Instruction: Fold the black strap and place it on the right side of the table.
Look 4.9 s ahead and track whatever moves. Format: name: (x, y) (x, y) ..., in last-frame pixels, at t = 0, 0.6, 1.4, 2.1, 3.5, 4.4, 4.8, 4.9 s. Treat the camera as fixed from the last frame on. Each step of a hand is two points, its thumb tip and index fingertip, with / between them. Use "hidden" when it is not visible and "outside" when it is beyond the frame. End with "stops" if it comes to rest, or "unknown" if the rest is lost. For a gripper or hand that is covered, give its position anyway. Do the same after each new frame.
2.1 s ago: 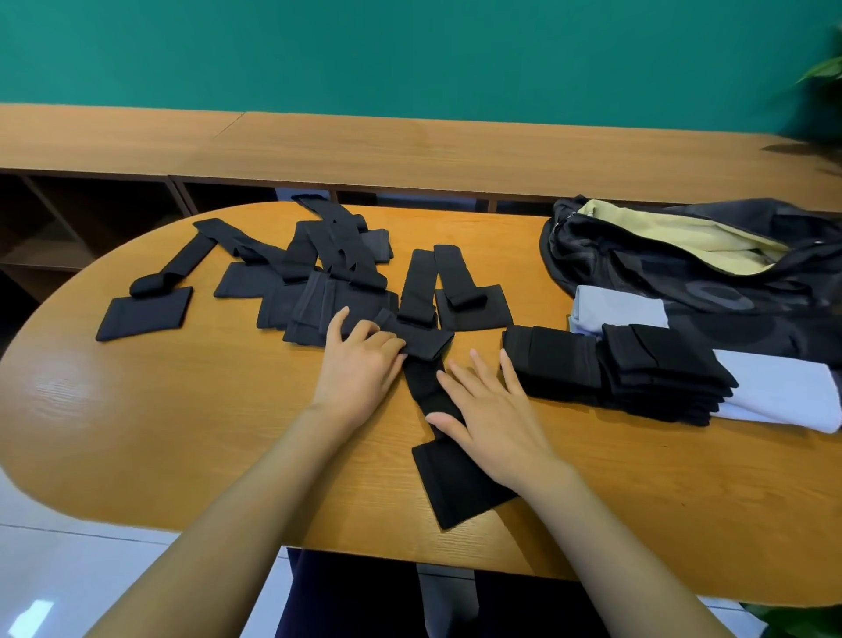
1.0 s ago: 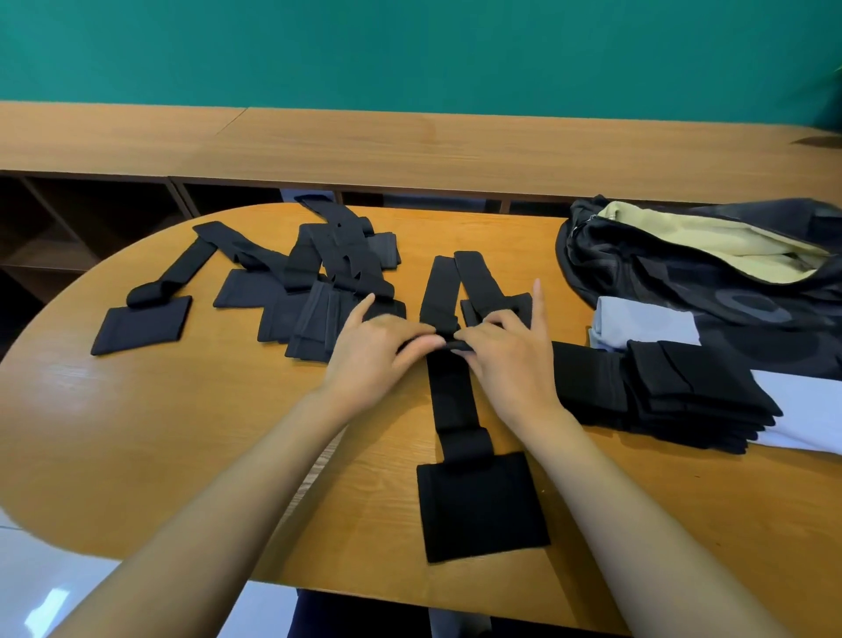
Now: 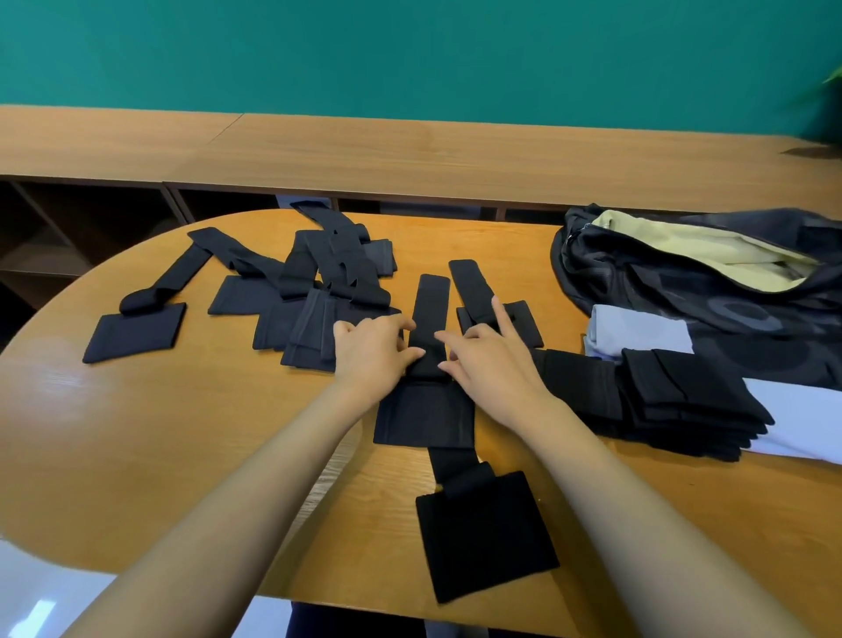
black wrist wrap strap: (479, 510) (479, 510) (479, 510) (479, 510) (479, 510) (485, 547) (479, 577) (479, 580)
black wrist wrap strap: (425, 388) (418, 379) (420, 376) (424, 358) (380, 336) (386, 353) stops
left hand: (422, 337)/(414, 315) (407, 344)/(407, 327) (417, 335)/(416, 313) (407, 330)/(387, 324) (355, 304)/(337, 260) (474, 571)/(462, 489) (465, 607)/(460, 511) (466, 601)/(458, 511)
right hand: (439, 356)/(435, 324) (442, 337)/(434, 331) (436, 333)/(430, 331) (445, 312)/(443, 315) (406, 408)/(405, 363) (500, 554)/(488, 501) (485, 598)/(473, 518) (482, 610)/(473, 523)

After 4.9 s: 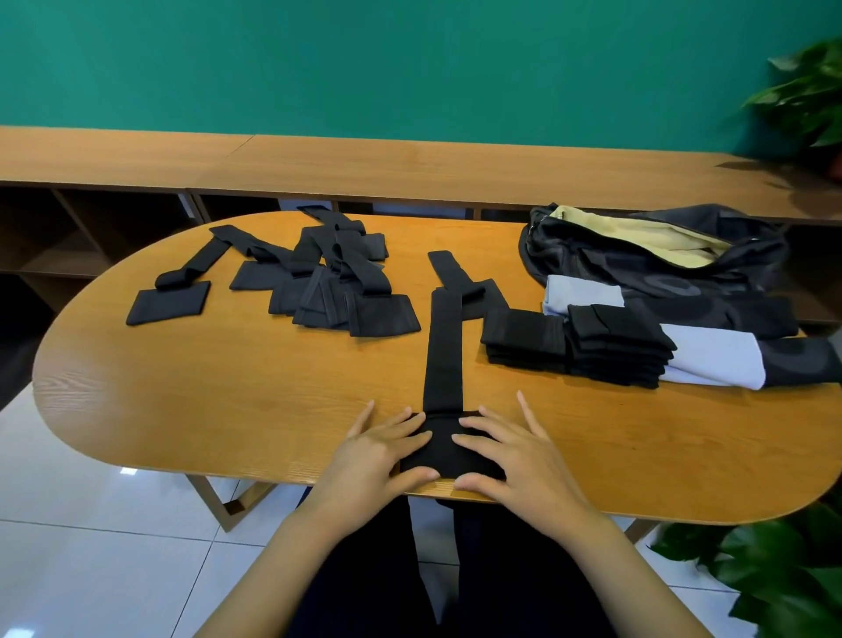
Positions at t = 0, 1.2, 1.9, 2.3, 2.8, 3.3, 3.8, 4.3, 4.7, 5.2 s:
black wrist wrap strap: (445, 429) (450, 408) (449, 399) (444, 398) (432, 405) (434, 418) (437, 413) (434, 412) (432, 403) (432, 412)
left hand: (439, 470)/(436, 422) (421, 425)/(417, 403) (426, 397)/(421, 370) (443, 405)/(443, 371) (433, 417)/(430, 384) (421, 472)/(417, 402) (416, 452)/(421, 412) (405, 427)/(414, 411) (402, 404)/(404, 377) (401, 402)/(391, 371)
right hand: (452, 476)/(447, 428) (480, 421)/(484, 387) (470, 393)/(482, 367) (445, 407)/(444, 375) (439, 408)/(435, 378) (449, 477)/(443, 406) (465, 436)/(457, 419) (468, 443)/(463, 421) (467, 405)/(465, 383) (461, 397)/(464, 370)

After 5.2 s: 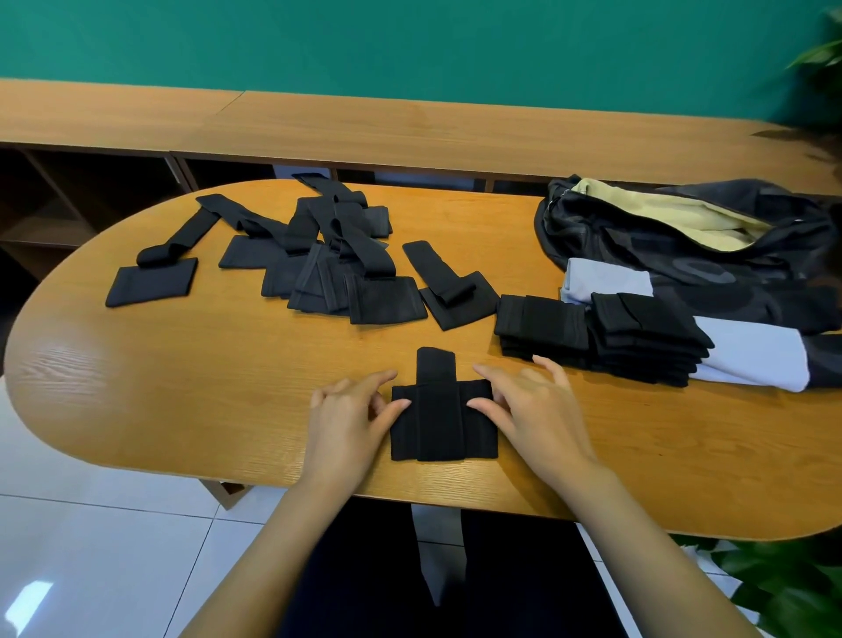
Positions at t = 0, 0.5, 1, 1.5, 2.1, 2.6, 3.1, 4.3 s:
black wrist wrap strap: (442, 416) (442, 419) (442, 412) (443, 405) (447, 392) (446, 383) (443, 385) (496, 326)
left hand: (407, 400)/(397, 365) (442, 465)/(436, 389) (438, 443)/(440, 396) (432, 414)/(430, 394) (432, 378)/(426, 350) (434, 401)/(430, 353) (432, 412)/(438, 377) (472, 307)/(470, 292)
right hand: (473, 397)/(477, 365) (454, 457)/(447, 403) (463, 443)/(452, 406) (470, 408)/(466, 392) (473, 369)/(476, 363) (470, 393)/(466, 359) (458, 424)/(459, 385) (538, 318)/(535, 307)

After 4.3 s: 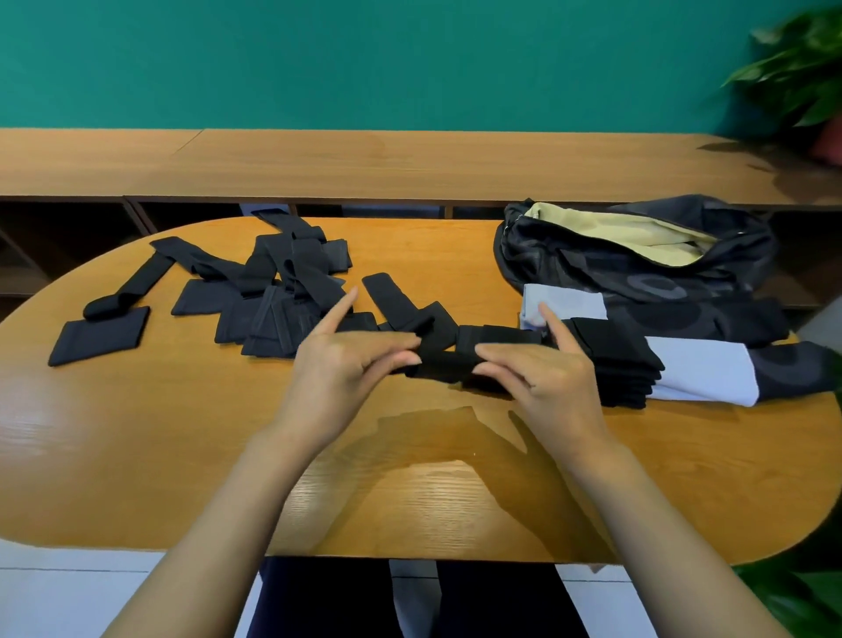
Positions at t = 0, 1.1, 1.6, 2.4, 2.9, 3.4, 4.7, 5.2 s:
black wrist wrap strap: (447, 364) (494, 339) (501, 345) stops
black wrist wrap strap: (412, 321) (412, 321) (410, 325) (417, 420) (420, 430) (412, 448) (416, 466) (415, 451)
left hand: (413, 354)/(414, 335) (429, 373)/(429, 344) (360, 387)/(352, 363) (394, 396)/(403, 361) (402, 442)/(407, 393) (390, 505)/(395, 458) (378, 478)/(385, 457) (380, 443)/(378, 416)
right hand: (483, 358)/(482, 345) (477, 375)/(479, 354) (376, 381)/(401, 343) (405, 486)/(404, 463) (437, 488)/(432, 437) (422, 513)/(418, 456) (448, 474)/(446, 460) (435, 441)/(446, 421)

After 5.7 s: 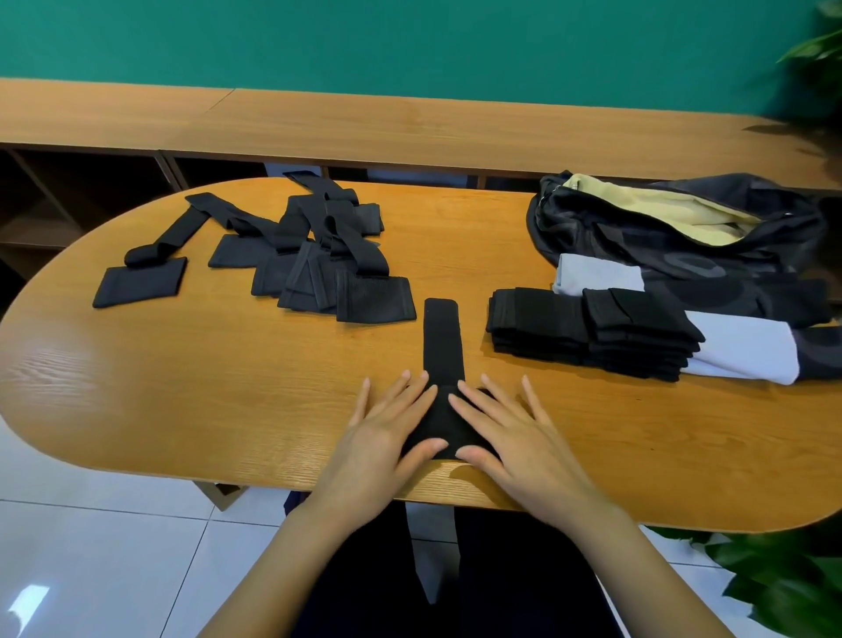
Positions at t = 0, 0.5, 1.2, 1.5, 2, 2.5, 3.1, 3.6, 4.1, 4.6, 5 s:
left hand: (445, 438)/(438, 379) (442, 465)/(432, 394) (439, 462)/(436, 411) (434, 452)/(432, 415) (427, 435)/(425, 414) (419, 409)/(418, 384) (402, 381)/(388, 350) (437, 453)/(431, 380) (440, 436)/(434, 383) (420, 417)/(419, 390) (409, 390)/(394, 350)
right hand: (455, 443)/(449, 387) (456, 461)/(450, 394) (469, 446)/(450, 406) (477, 441)/(466, 414) (493, 427)/(486, 409) (488, 407)/(481, 384) (469, 383)/(469, 351) (448, 432)/(438, 385) (474, 435)/(463, 395) (480, 421)/(472, 392) (475, 391)/(482, 351)

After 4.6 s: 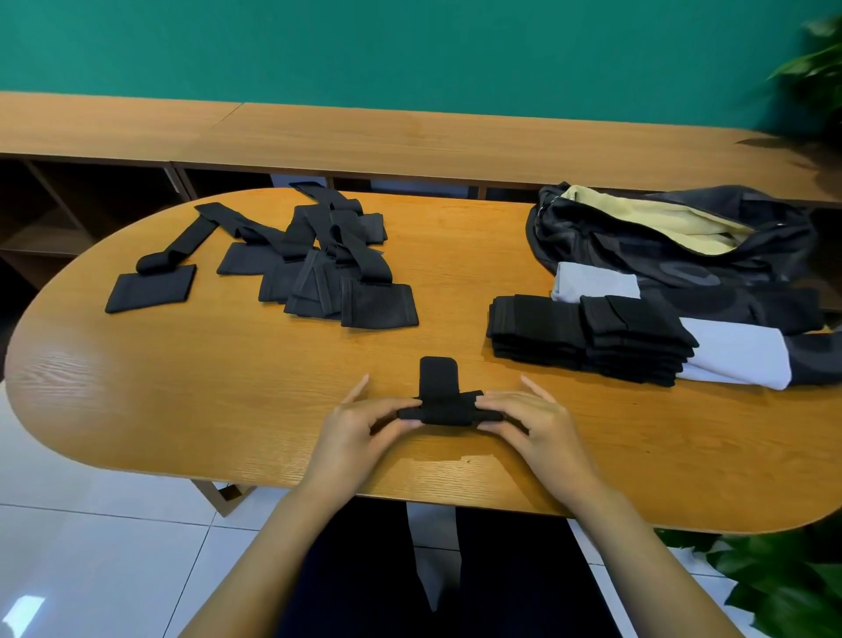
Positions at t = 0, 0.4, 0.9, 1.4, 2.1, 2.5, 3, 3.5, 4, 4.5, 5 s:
black wrist wrap strap: (376, 293) (376, 293) (376, 293) (376, 293) (376, 293) (376, 293) (376, 293) (379, 296) (410, 344) (419, 386) (434, 407)
black wrist wrap strap: (445, 406) (443, 398) (440, 400) (455, 398) (544, 292) (539, 312) stops
left hand: (423, 418)/(422, 393) (412, 392)/(397, 354) (437, 436)/(434, 385) (449, 430)/(444, 389) (526, 298)/(528, 275) (518, 328)/(512, 301) (410, 319)/(417, 310) (360, 339)/(360, 318) (381, 368)/(389, 353) (391, 412)/(401, 404) (407, 438)/(414, 422)
right hand: (480, 423)/(473, 395) (475, 394)/(482, 356) (446, 433)/(444, 377) (479, 408)/(469, 390) (574, 298)/(570, 286) (573, 321)/(565, 318) (458, 330)/(455, 324) (373, 356)/(382, 323) (413, 407)/(423, 392) (440, 436)/(430, 408) (461, 433)/(452, 424)

